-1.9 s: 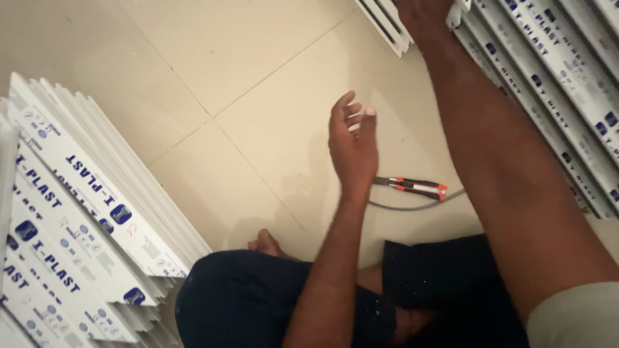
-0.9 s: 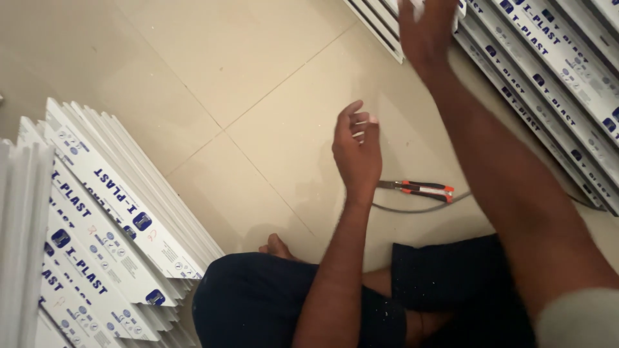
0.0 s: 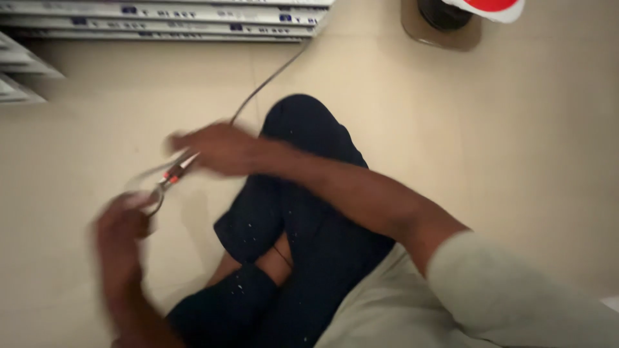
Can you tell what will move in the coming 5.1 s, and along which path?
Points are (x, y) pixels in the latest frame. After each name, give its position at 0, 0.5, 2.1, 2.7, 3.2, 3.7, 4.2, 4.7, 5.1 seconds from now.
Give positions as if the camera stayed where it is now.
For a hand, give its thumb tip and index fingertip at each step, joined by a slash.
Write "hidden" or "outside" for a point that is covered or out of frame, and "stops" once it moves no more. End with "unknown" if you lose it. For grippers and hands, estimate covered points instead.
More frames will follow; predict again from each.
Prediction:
long grey seal strip: (169, 166) (329, 205) (231, 297) (260, 279) (231, 239) (229, 239) (215, 271) (217, 262) (214, 247)
left hand: (157, 201)/(165, 199) (198, 214)/(199, 201) (222, 188)/(235, 166) (241, 198)/(248, 173) unknown
right hand: (199, 161)/(196, 152) (426, 149)/(421, 144) (255, 156)/(251, 143) (212, 170)/(209, 168) (211, 159)/(206, 160) (211, 154)/(206, 158) (198, 175)/(196, 180) (202, 175)/(197, 179) (206, 170)/(200, 174)

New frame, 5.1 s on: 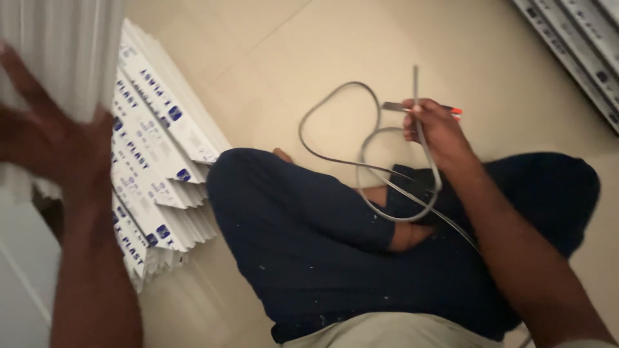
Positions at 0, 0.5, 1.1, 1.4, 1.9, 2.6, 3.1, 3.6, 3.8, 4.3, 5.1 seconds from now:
long grey seal strip: (387, 171) (400, 162) (415, 162) (411, 169) (402, 165) (377, 167) (374, 167) (377, 163) (378, 164) (378, 160) (382, 167)
bundle of short white PVC profiles: (58, 82) outside (332, 24) (289, 51) stops
single white PVC profile: hidden hidden hidden (355, 50) (350, 39) (354, 41) (358, 46) (357, 44) (358, 45) (362, 46) (365, 41)
left hand: (109, 121)/(23, 75) (316, 33)/outside (327, 55)/(308, 6) (363, 79)/(351, 38) (355, 33)/(342, 25) (360, 16)/(330, 13) (359, 18)/(325, 13) (364, 17)/(328, 14) (360, 14)/(326, 11) (360, 18)/(326, 15) (379, 22)/(340, 13)
right hand: (416, 108)/(407, 106) (462, 87)/(450, 83) (469, 83)/(454, 72) (488, 73)/(467, 76) (481, 98)/(468, 95) (405, 115)/(408, 116) (407, 115)/(410, 117) (413, 111)/(417, 114) (409, 116)/(414, 118) (411, 110)/(414, 116) (402, 114)/(405, 117)

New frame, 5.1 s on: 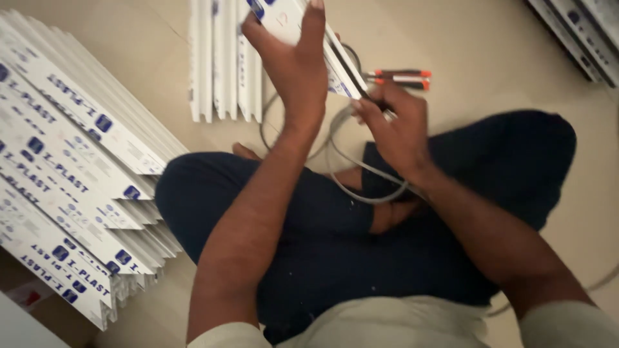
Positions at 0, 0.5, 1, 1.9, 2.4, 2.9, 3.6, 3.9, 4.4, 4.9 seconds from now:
orange and black utility knife: (399, 78) (399, 78) (399, 78) (399, 78) (399, 78) (399, 78) (384, 65) (447, 66) (360, 61) (338, 51)
long grey seal strip: (346, 164) (349, 183) (373, 167) (372, 168) (366, 166) (365, 167) (363, 168) (375, 173) stops
single white PVC profile: (305, 34) (377, 39) (409, 33) (431, 47) (433, 25) (427, 27) (375, 35) stops
left hand: (315, 12)/(272, 4) (350, 34)/(347, 37) (351, 43)/(352, 39) (357, 53)/(363, 48) (355, 48)/(347, 33) (353, 47)/(346, 39) (329, 53)/(320, 30) (313, 55)/(313, 44) (315, 51)/(313, 54) (307, 38)/(302, 40)
right hand: (359, 107)/(363, 109) (362, 131)/(349, 118) (372, 94)/(364, 86) (377, 78)/(383, 50) (370, 67)/(380, 43) (369, 66)/(377, 47) (405, 61)/(410, 40) (451, 81)/(471, 63) (376, 75)/(365, 60) (363, 57)/(341, 44)

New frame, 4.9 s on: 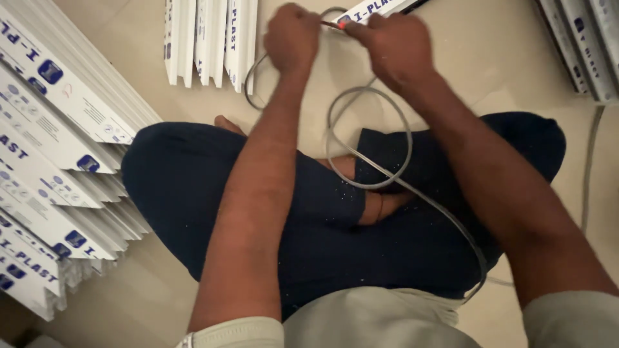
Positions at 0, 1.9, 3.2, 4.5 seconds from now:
orange and black utility knife: (348, 28) (419, 86) stops
long grey seal strip: (366, 158) (361, 149) (340, 131) (338, 132)
single white PVC profile: (379, 8) outside outside outside
left hand: (312, 19)/(307, 22) outside outside outside
right hand: (370, 37)/(351, 22) outside (364, 69)/(363, 70) (354, 61)/(361, 56)

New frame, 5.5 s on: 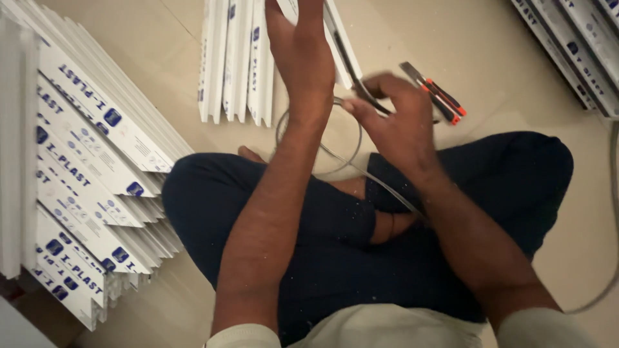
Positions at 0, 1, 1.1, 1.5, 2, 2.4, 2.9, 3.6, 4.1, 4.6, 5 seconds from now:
orange and black utility knife: (435, 95) (435, 95) (435, 95) (435, 95) (435, 95) (435, 95) (435, 95) (435, 95) (434, 73) (407, 44) (344, 55)
long grey seal strip: (346, 162) (361, 159) (368, 156) (365, 154) (354, 166) (350, 166) (342, 166) (341, 161) (332, 159) (320, 150) (323, 155)
single white PVC profile: (329, 29) (412, 27) (413, 20) (424, 21) (428, 30) (432, 47) (437, 39) (432, 39) (411, 24) (384, 24) (384, 24)
left hand: outside (404, 30)/(378, 61) (405, 26)/(386, 52) (404, 35)/(389, 57) (397, 46)/(391, 58) (380, 60)/(374, 61) (368, 76)/(355, 47) (343, 73)/(354, 45) (355, 63)/(350, 50) (318, 53)/(314, 45) (324, 50)/(322, 52)
right hand: (352, 100)/(362, 102) (415, 66)/(419, 40) (393, 80)/(394, 63) (426, 49)/(434, 29) (422, 58)/(440, 31) (416, 63)/(433, 45) (421, 59)/(446, 36) (430, 57)/(450, 36) (452, 83)/(463, 66) (408, 71)/(415, 49) (361, 67)/(355, 52)

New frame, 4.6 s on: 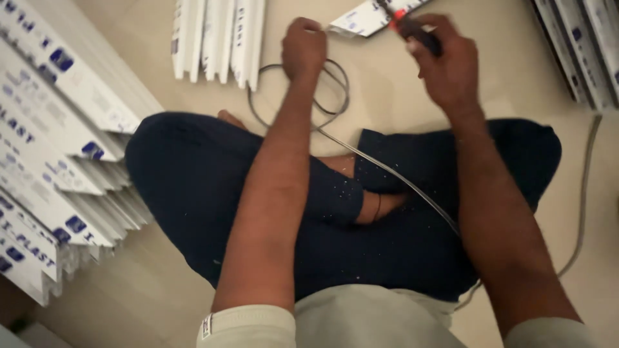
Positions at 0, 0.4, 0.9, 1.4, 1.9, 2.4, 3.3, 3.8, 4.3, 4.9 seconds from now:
orange and black utility knife: (406, 25) (342, 32) (332, 25) (339, 24) (368, 75) (403, 69) stops
long grey seal strip: (319, 130) (321, 134) (315, 126) (313, 125) (316, 126) (316, 126) (316, 126) (316, 126) (316, 126) (333, 134)
single white PVC profile: (377, 14) (377, 14) (377, 14) (377, 14) (377, 14) (416, 1) (428, 28) (424, 33) hidden hidden
left hand: (318, 34)/(313, 27) (324, 31)/(321, 33) (316, 25)/(316, 31) (315, 21)/(313, 26) (320, 9)/outside (353, 24)/(369, 2) (361, 28)/outside (352, 24)/outside (317, 6)/outside (285, 11)/(248, 2)
right hand: (410, 47)/(416, 26) (364, 44)/(359, 29) (348, 40)/(342, 25) (353, 40)/(349, 25) (381, 93)/(381, 61) (383, 36)/(379, 14) (409, 21)/(412, 8) (411, 45)/outside (419, 20)/outside (426, 78)/(419, 68)

